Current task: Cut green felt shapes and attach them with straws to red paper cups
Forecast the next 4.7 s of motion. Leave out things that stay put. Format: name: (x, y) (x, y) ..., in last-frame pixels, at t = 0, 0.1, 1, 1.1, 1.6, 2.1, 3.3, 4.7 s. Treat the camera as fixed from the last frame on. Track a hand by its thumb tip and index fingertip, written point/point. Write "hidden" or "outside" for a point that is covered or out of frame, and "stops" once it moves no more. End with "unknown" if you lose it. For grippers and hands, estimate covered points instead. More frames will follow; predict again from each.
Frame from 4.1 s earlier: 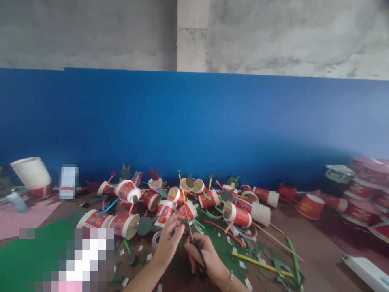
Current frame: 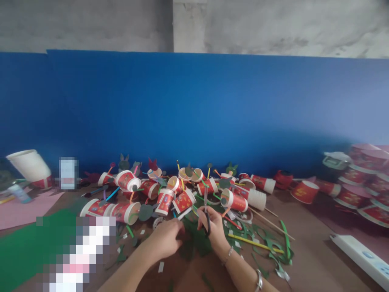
black-handled scissors: (206, 211) (206, 211) (203, 212) (204, 211) (198, 216) (192, 224) stops
small dark green felt piece: hidden hidden (194, 214) (194, 210) (182, 204) (185, 208) stops
left hand: (180, 243)/(184, 236) (177, 251)/(184, 237) (189, 222)/(193, 219) (189, 221)/(191, 212) (182, 208)/(180, 214) (186, 212)/(183, 218) (186, 212)/(182, 222) (187, 214)/(183, 223)
right hand: (198, 210)/(198, 215) (199, 210)/(199, 215) (193, 215)/(195, 213) (194, 215)/(196, 211) (188, 219)/(189, 218) (182, 228)/(186, 230) stops

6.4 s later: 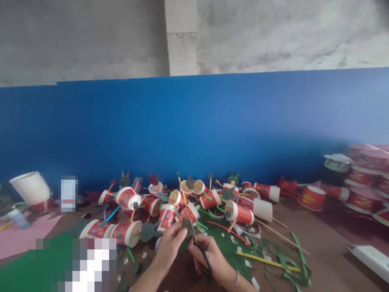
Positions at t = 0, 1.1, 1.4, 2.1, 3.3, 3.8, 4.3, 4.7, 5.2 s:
small dark green felt piece: (185, 224) (185, 224) (185, 225) (184, 227) (185, 229) (186, 227) (184, 230) (184, 232) (184, 227)
left hand: (189, 229)/(188, 236) (186, 225)/(182, 237) (185, 227)/(182, 237) (185, 226)/(180, 236) (187, 231)/(182, 242) (190, 230)/(188, 239) (188, 233)/(183, 246) (186, 237)/(179, 248) (187, 229)/(184, 240)
right hand: (187, 245)/(190, 251) (186, 250)/(189, 254) (185, 250)/(188, 254) (186, 250)/(190, 256) (186, 249)/(191, 257) (187, 246)/(191, 253) (186, 250)/(190, 256) (186, 253)/(190, 258) (186, 249)/(190, 253)

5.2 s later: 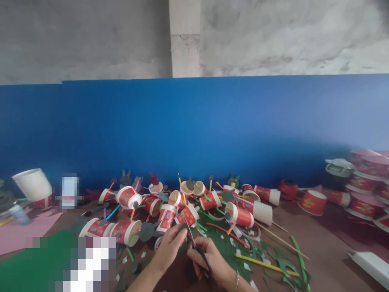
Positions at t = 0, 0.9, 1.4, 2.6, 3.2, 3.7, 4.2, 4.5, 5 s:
right hand: (185, 250)/(189, 255) (186, 249)/(188, 255) (186, 248)/(190, 257) (187, 249)/(188, 237) (188, 249)/(187, 239) stops

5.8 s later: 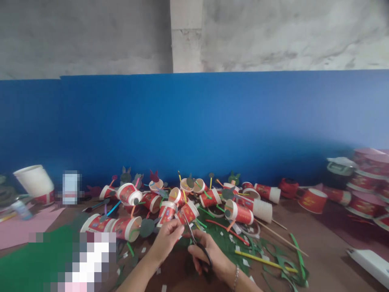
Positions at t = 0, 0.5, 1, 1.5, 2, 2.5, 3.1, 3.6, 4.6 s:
black-handled scissors: (194, 240) (197, 237) (213, 221) (201, 227) (199, 227) (206, 239) (196, 236) stops
small dark green felt piece: (184, 226) (183, 229) (185, 241) hidden hidden hidden hidden hidden hidden
dark green felt rectangle: hidden hidden hidden hidden (192, 236) (180, 212) (185, 218) (186, 219) (188, 221)
left hand: (185, 225)/(180, 236) (184, 226)/(176, 236) (181, 250)/(186, 244) (185, 254)/(190, 250) (190, 231)/(189, 249) (180, 218)/(177, 223) (184, 222)/(181, 227) (185, 224)/(184, 228) (188, 227)/(184, 232)
right hand: (187, 247)/(185, 238) (189, 240)/(188, 236) (206, 219)/(205, 225) (206, 237)/(202, 224) (209, 244)/(199, 227) (204, 232)/(205, 220) (186, 243)/(185, 241) (186, 244)/(189, 245) (185, 240)/(192, 246)

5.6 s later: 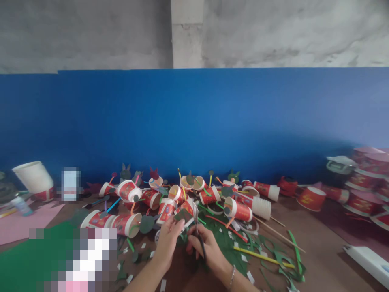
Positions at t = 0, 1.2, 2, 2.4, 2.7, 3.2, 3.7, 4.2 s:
dark green felt rectangle: (183, 217) (184, 219) (183, 220) (183, 220) (182, 221) (182, 223) (179, 219) (189, 230)
left hand: (186, 220)/(187, 218) (187, 222)/(189, 221) (187, 223)/(190, 221) (186, 225)/(189, 223) (185, 225)/(189, 224) (185, 226)/(188, 228) (182, 223)/(183, 220) (194, 236)/(192, 232)
right hand: (188, 235)/(189, 238) (186, 237)/(189, 244) (186, 239)/(189, 245) (185, 241)/(189, 248) (185, 241)/(190, 248) (186, 241)/(190, 249) (188, 236)/(192, 242) (192, 227)/(197, 234)

